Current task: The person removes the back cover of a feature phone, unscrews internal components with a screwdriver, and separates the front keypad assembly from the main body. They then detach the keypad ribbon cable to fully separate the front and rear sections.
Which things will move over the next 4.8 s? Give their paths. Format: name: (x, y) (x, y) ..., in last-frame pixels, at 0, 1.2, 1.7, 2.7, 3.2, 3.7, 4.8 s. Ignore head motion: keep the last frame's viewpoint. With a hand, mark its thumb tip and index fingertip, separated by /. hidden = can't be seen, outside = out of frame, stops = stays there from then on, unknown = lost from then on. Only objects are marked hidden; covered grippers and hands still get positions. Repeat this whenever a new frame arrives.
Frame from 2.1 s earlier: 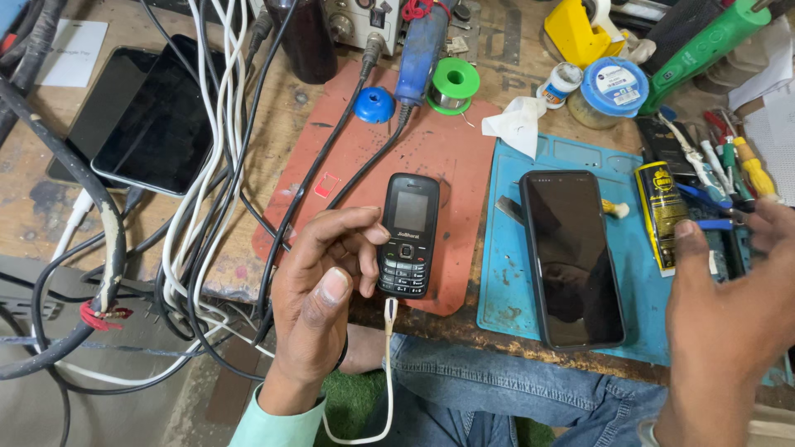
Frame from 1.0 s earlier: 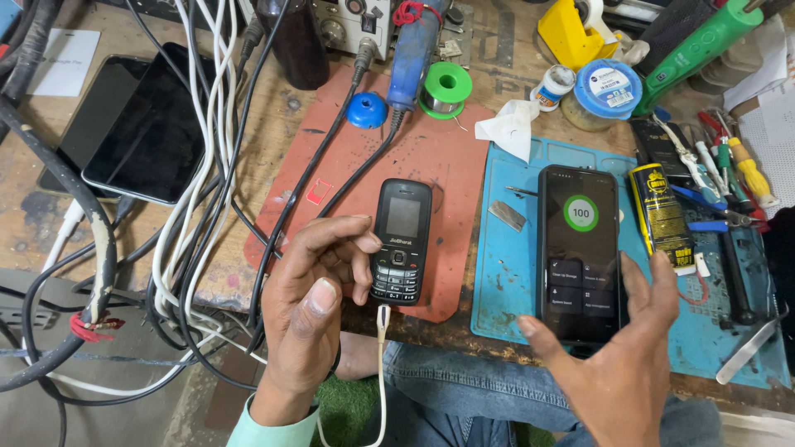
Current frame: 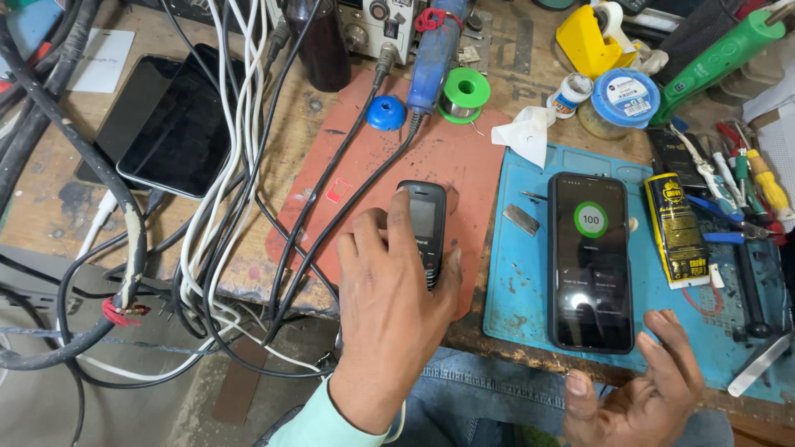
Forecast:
black JioBharat keypad phone: (420, 231) (189, 214) (7, 114) (117, 88) (147, 79) stops
white charging cable: (400, 425) (256, 385) (131, 373) (117, 328) (159, 355) stops
left hand: (455, 260)/(394, 197) (231, 245)/(180, 156) (89, 135)/outside (144, 59)/(81, 31) (650, 3)/outside outside (649, 70)/(641, 51)
right hand: (579, 370)/(651, 340) (571, 355)/(628, 327) (572, 357)/(626, 329) (566, 356)/(615, 328) (569, 380)/(628, 360) (575, 389)/(607, 382) (602, 369)/(620, 335)

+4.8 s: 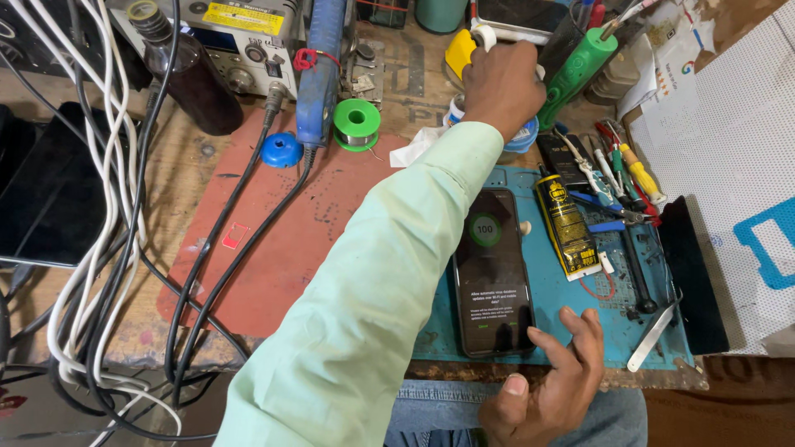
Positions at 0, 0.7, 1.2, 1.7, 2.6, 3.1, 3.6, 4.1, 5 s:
dark green feature phone: hidden (314, 280) (320, 262) (335, 270) (299, 273) (266, 272) (271, 278) (322, 345) (326, 339)
dark green phone back cover: hidden (319, 280) (323, 262) (340, 268) (357, 240) (310, 243) stops
left hand: (538, 78)/(529, 62) (280, 244)/(306, 183) (334, 268)/(274, 182) (364, 296)/(303, 185) (278, 285)/(269, 191) (258, 290)/(198, 205) (248, 291)/(214, 197) (276, 323)/(301, 255) (272, 315)/(299, 252)
right hand: (522, 366)/(539, 329) (427, 371)/(435, 345) (363, 323)/(362, 301) (361, 331)/(374, 285) (384, 297)/(413, 247) (523, 364)/(547, 322) (566, 376)/(586, 331) (336, 434)/(384, 351) (338, 416)/(413, 361)

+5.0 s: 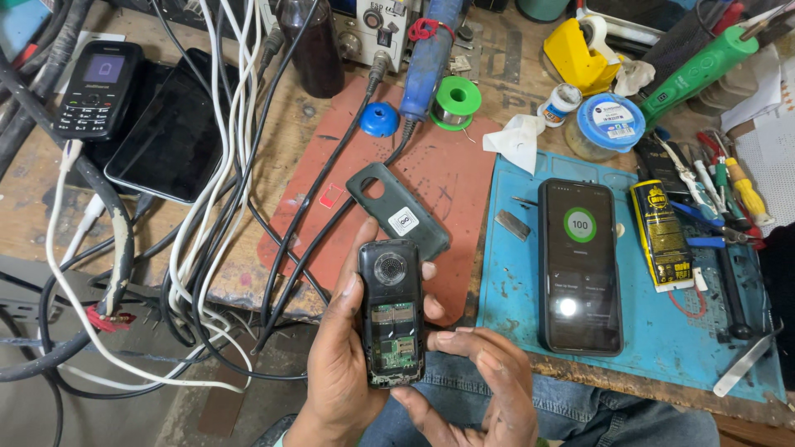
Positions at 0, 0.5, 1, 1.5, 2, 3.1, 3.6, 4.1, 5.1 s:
dark green feature phone: (393, 313) (394, 309) (394, 306) (414, 308) (411, 305) (412, 310) (412, 318) (411, 318) (416, 313)
green precision screwdriver: (722, 178) (722, 178) (722, 178) (722, 178) (720, 181) hidden (588, 284) (524, 271) (497, 258)
left hand: (348, 280)/(373, 224) (349, 276)/(375, 219) (350, 281)/(361, 224) (416, 343)/(366, 291) (409, 345)/(392, 282) (404, 350)/(395, 283) (403, 360)/(398, 290) (408, 357)/(400, 285) (414, 354)/(405, 283)
right hand: (395, 390)/(490, 346) (407, 390)/(505, 346) (434, 380)/(503, 329) (759, 278)/(780, 271) (731, 202)/(738, 200) unknown

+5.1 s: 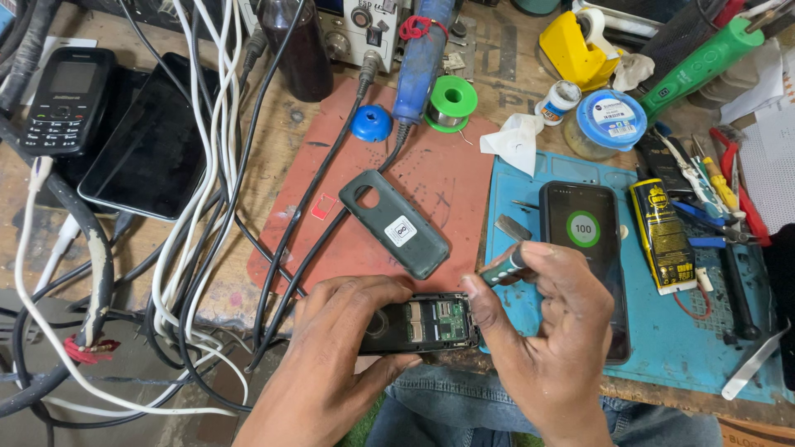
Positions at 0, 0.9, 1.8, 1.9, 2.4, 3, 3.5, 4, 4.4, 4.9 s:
green precision screwdriver: (499, 272) (509, 261) (521, 262) (520, 263) (508, 267) (501, 267) (522, 257) (521, 265) (636, 343) (631, 312)
right hand: (478, 294)/(543, 245) (482, 288)/(553, 221) (499, 291)/(579, 231) (500, 292)/(581, 235) (490, 287)/(559, 238) (469, 291)/(526, 236) (490, 286)/(565, 222) (497, 290)/(581, 223) (618, 347)/(689, 284) (607, 332)/(614, 307)

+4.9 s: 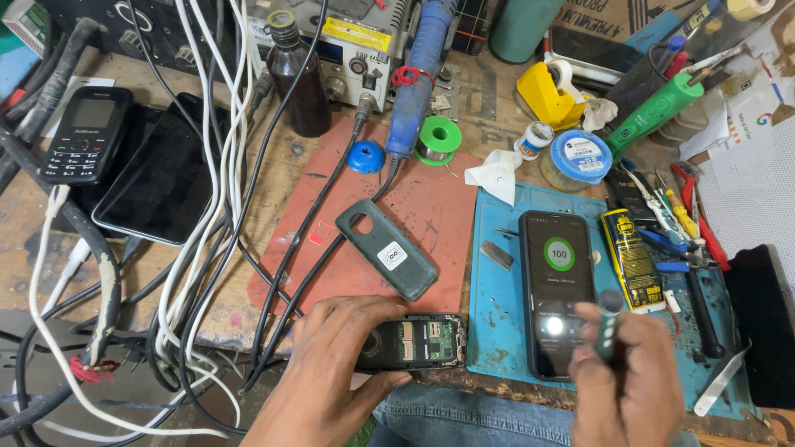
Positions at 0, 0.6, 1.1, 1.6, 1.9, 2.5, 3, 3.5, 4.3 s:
dark green feature phone: (406, 343) (388, 297) (371, 273) (376, 306) (390, 325) stops
green precision screwdriver: (606, 333) (534, 340) (547, 314) (529, 305) (570, 348) (535, 306) (511, 300) (491, 293) (498, 278)
left hand: (403, 385)/(398, 311) (376, 340)/(379, 296) (360, 330)/(385, 313) (363, 330)/(356, 292) (370, 330)/(356, 283) (377, 323)/(359, 268) (378, 323)/(356, 270) (377, 318)/(352, 265) (379, 323)/(359, 266)
right hand: (589, 354)/(594, 330) (489, 346)/(516, 351) (496, 330)/(534, 280) (510, 330)/(513, 310) (568, 373)/(593, 358) (521, 318)/(633, 288) (493, 317)/(563, 290) (476, 310)/(549, 276) (470, 301)/(558, 243)

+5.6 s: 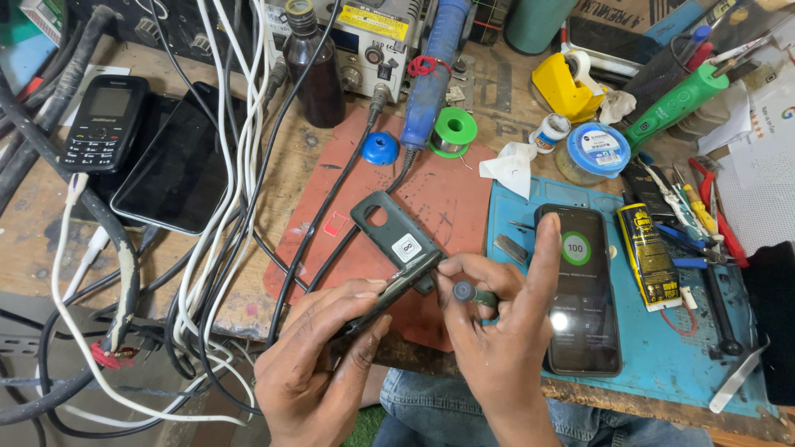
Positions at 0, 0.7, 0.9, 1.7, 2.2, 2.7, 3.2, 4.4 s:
dark green feature phone: (385, 299) (396, 276) (387, 290) (405, 311) (411, 313) (419, 322) (435, 334) (430, 328)
green precision screwdriver: (475, 296) (519, 267) (721, 323) (617, 313) (606, 369) (558, 331) (545, 313) (471, 275)
left hand: (382, 326)/(369, 294) (395, 339)/(402, 326) (378, 321)/(353, 295) (393, 311)/(369, 271) (409, 350)/(387, 276) (421, 363)/(386, 263) (427, 377)/(403, 268) (428, 372)/(394, 256)
right hand: (451, 287)/(544, 228) (516, 302)/(532, 258) (681, 339)/(668, 327) (596, 345)/(606, 336) (565, 361)/(584, 321) (535, 346)/(648, 324) (519, 326)/(626, 306) (459, 297)/(511, 245)

